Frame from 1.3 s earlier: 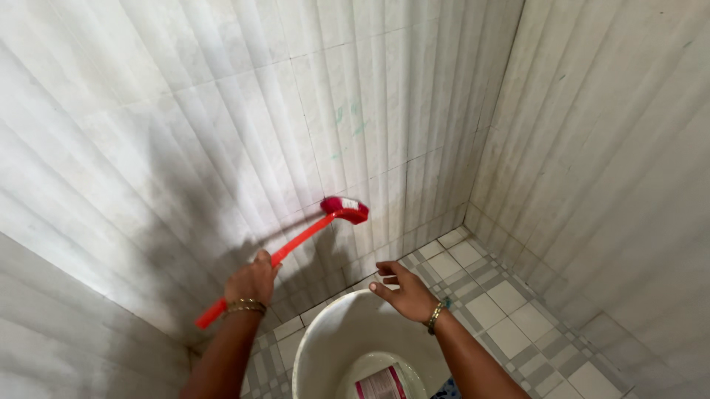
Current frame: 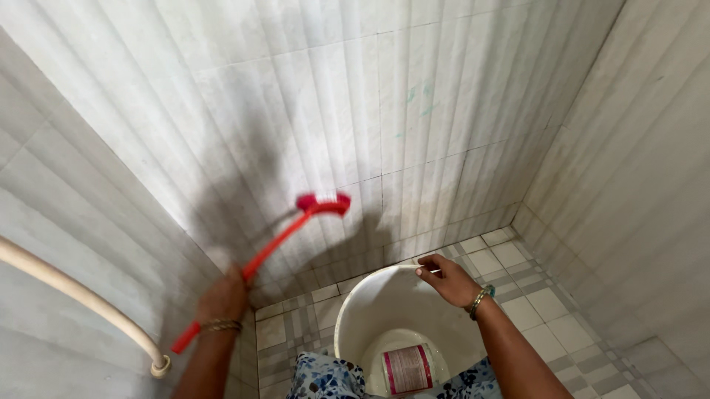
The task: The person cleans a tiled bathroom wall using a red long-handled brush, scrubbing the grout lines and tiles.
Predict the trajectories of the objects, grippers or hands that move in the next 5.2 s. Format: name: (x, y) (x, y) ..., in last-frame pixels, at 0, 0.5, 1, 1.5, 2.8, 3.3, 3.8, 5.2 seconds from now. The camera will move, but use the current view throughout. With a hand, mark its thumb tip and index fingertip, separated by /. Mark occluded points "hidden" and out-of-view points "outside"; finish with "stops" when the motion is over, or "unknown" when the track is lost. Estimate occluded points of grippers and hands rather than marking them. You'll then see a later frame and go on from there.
red long-handled brush: (270, 250) (264, 269) (235, 246) (161, 132) (317, 105) (393, 230) (404, 254) (421, 208)
left hand: (254, 270)/(234, 277) (260, 311)/(249, 321) (231, 262)/(282, 264) (193, 207)/(248, 209) (362, 188)/(394, 196) (406, 268)/(436, 286) (406, 278)/(437, 303) (421, 244)/(421, 255)
right hand: (418, 270)/(421, 261) (341, 316)/(341, 304) (253, 253)/(257, 258) (176, 156)/(200, 160) (314, 129)/(333, 147) (383, 223)/(395, 240) (398, 238)/(402, 264) (426, 194)/(410, 215)

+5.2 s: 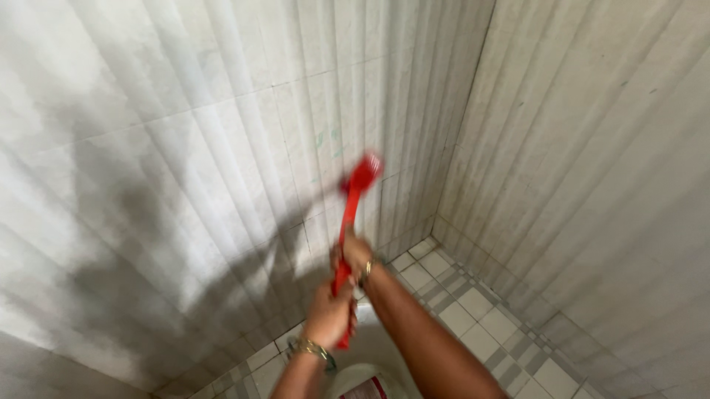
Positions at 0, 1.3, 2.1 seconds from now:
red long-handled brush: (347, 238) (401, 294) (414, 311)
left hand: (352, 278)/(355, 288) (369, 338)/(344, 319) (315, 356)/(311, 354)
right hand: (350, 221)/(338, 246) (399, 298)/(400, 308) (410, 309)/(405, 314)

